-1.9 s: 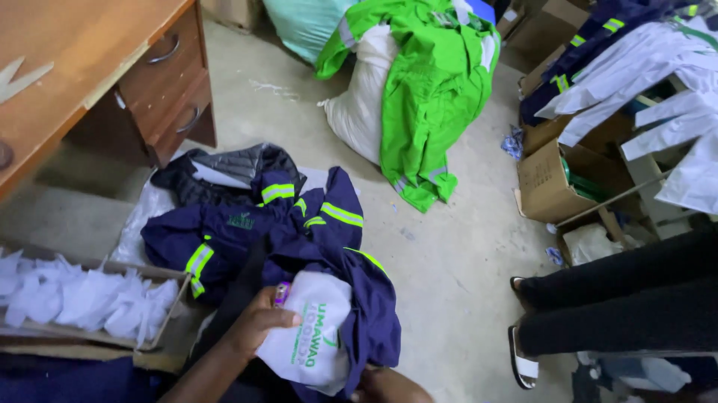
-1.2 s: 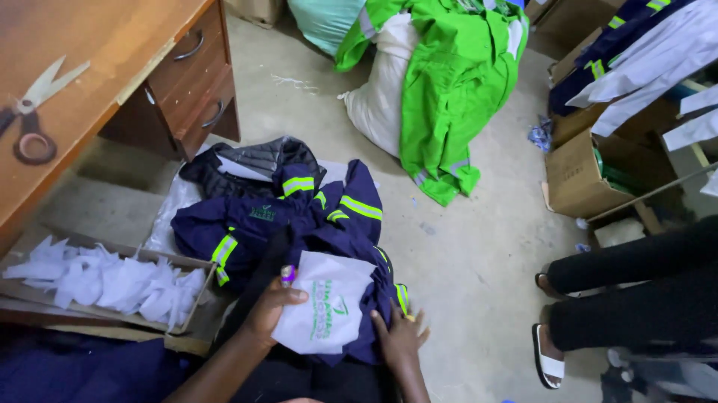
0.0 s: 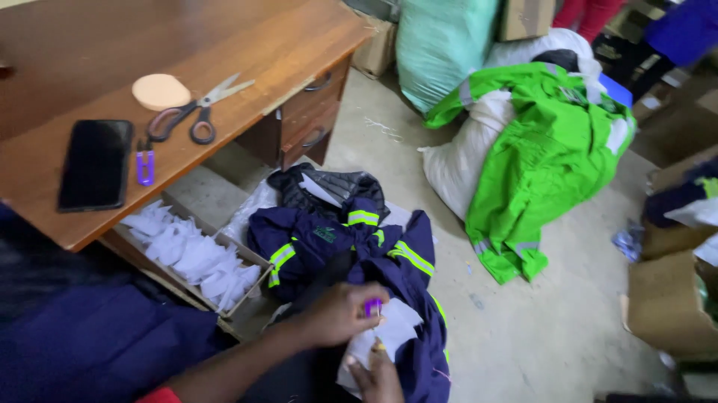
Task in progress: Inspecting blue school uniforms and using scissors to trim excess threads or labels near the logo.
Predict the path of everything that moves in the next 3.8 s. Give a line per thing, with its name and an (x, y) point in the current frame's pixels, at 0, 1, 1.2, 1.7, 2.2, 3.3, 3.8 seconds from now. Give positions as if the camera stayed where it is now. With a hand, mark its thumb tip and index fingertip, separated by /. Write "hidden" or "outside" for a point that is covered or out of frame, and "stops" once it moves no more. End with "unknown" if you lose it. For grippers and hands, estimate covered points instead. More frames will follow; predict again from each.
navy uniform with embroidered logo: (398, 319) (396, 320) (398, 315) (410, 306) (427, 304) (428, 305) (418, 303)
large black-handled scissors: (203, 104) (205, 104) (208, 102) (279, 195) (356, 393) (383, 374) (381, 368)
purple lighter: (371, 308) (83, 159) (83, 159) hidden hidden hidden hidden
white embroidery backing piece: (384, 339) (384, 345) (392, 346) (435, 325) (465, 341) (450, 352) (430, 346)
left hand: (373, 322)/(378, 304) (207, 124)/(182, 122) (201, 117)/(193, 115) (254, 240)/(271, 236) outside outside (356, 402)/outside
right hand: (350, 359)/(363, 338) (353, 374)/(359, 365) (371, 370)/(365, 363) (423, 337)/(416, 332) (461, 348)/(448, 336) (440, 360)/(434, 344) (412, 364)/(404, 371)

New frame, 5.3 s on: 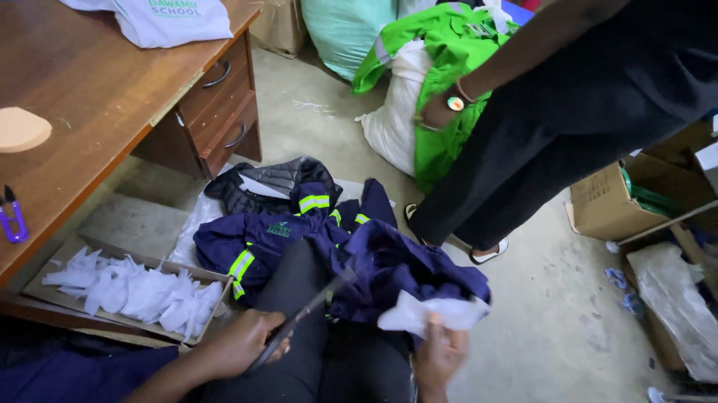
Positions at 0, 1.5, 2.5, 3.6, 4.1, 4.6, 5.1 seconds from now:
navy uniform with embroidered logo: (398, 274) (375, 284) (369, 281) (379, 274) (379, 268) (352, 273) (349, 266)
large black-handled scissors: (301, 315) (313, 354) (313, 345) (374, 308) (328, 234) (339, 242) (300, 231)
white embroidery backing piece: (432, 313) (398, 344) (389, 352) (428, 335) (373, 323) (344, 314) (342, 308)
left hand: (283, 345)/(283, 339) (277, 377)/(279, 365) (278, 351)/(278, 352) (391, 355)/(397, 347) (359, 285)/(375, 264) (340, 270)/(335, 279) (321, 266)/(307, 274)
right hand: (427, 317)/(424, 316) (377, 353)/(377, 354) (395, 354)/(394, 338) (442, 338)/(436, 333) (361, 347)/(352, 344) (344, 358)/(363, 346) (360, 325)/(361, 326)

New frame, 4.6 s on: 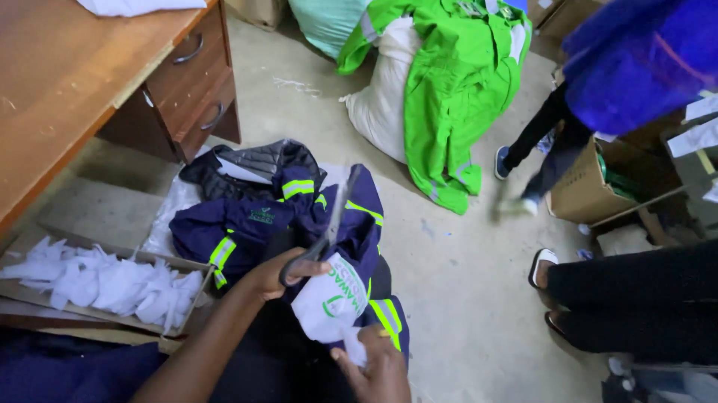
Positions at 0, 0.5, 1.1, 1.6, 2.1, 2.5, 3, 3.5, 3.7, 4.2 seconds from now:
navy uniform with embroidered logo: (342, 269) (339, 262) (343, 269) (333, 276) (353, 258) (339, 271) (331, 280) (328, 291) (327, 283) (333, 281)
large black-handled scissors: (329, 237) (287, 226) (254, 249) (271, 261) (314, 231) (321, 260) (288, 362) (289, 348) (291, 343) (293, 334)
white embroidery backing piece: (334, 311) (332, 307) (326, 306) (362, 285) (355, 286) (350, 296) (353, 294) (331, 310) (332, 306) (335, 314)
left hand: (330, 267)/(324, 276) (310, 261)/(294, 271) (295, 284)/(304, 267) (310, 326)/(318, 317) (335, 279)/(343, 263) (310, 308)/(295, 306) (262, 400)/(253, 401) (270, 391)/(266, 386) (277, 379)/(266, 374) (259, 372)/(253, 370)
right hand: (335, 355)/(353, 343) (352, 325)/(352, 325) (338, 333)/(336, 326) (362, 283)/(365, 289) (348, 297)/(351, 313) (348, 287)/(343, 284) (356, 281)/(355, 285) (327, 305)/(323, 312) (327, 308)/(325, 321) (334, 316)/(338, 313)

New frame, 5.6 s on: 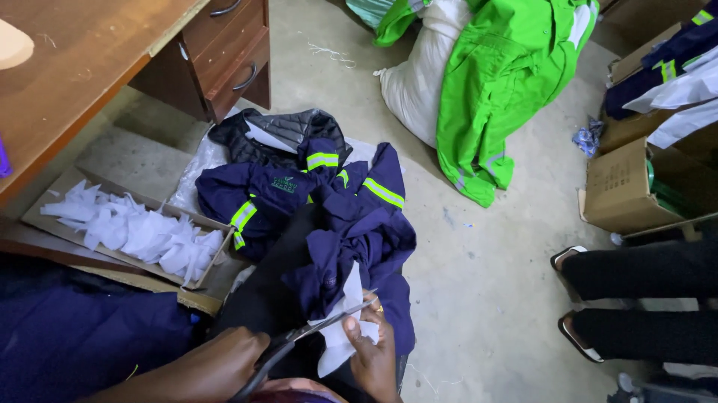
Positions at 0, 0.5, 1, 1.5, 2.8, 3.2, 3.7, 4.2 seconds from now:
navy uniform with embroidered logo: (353, 263) (355, 262) (360, 259) (354, 266) (349, 271) (344, 270) (334, 275) (333, 264)
large black-handled scissors: (296, 335) (271, 315) (247, 319) (286, 238) (233, 364) (240, 345) (266, 324) (184, 178)
white embroidery backing piece: (346, 325) (355, 326) (348, 317) (310, 316) (337, 321) (325, 324) (297, 331) (338, 328)
left hand: (280, 377)/(253, 370) (220, 328)/(227, 320) (198, 329)/(206, 316) (292, 291)/(287, 282) (189, 392)/(188, 395) (198, 384)/(197, 382) (242, 355)/(221, 367) (177, 228)/(153, 199)
right hand: (349, 317)/(343, 329) (356, 327)/(358, 312) (353, 299)/(350, 286) (319, 302)/(310, 296) (336, 306)/(332, 304) (316, 314)/(318, 316) (291, 324)/(302, 338) (346, 315)/(343, 304)

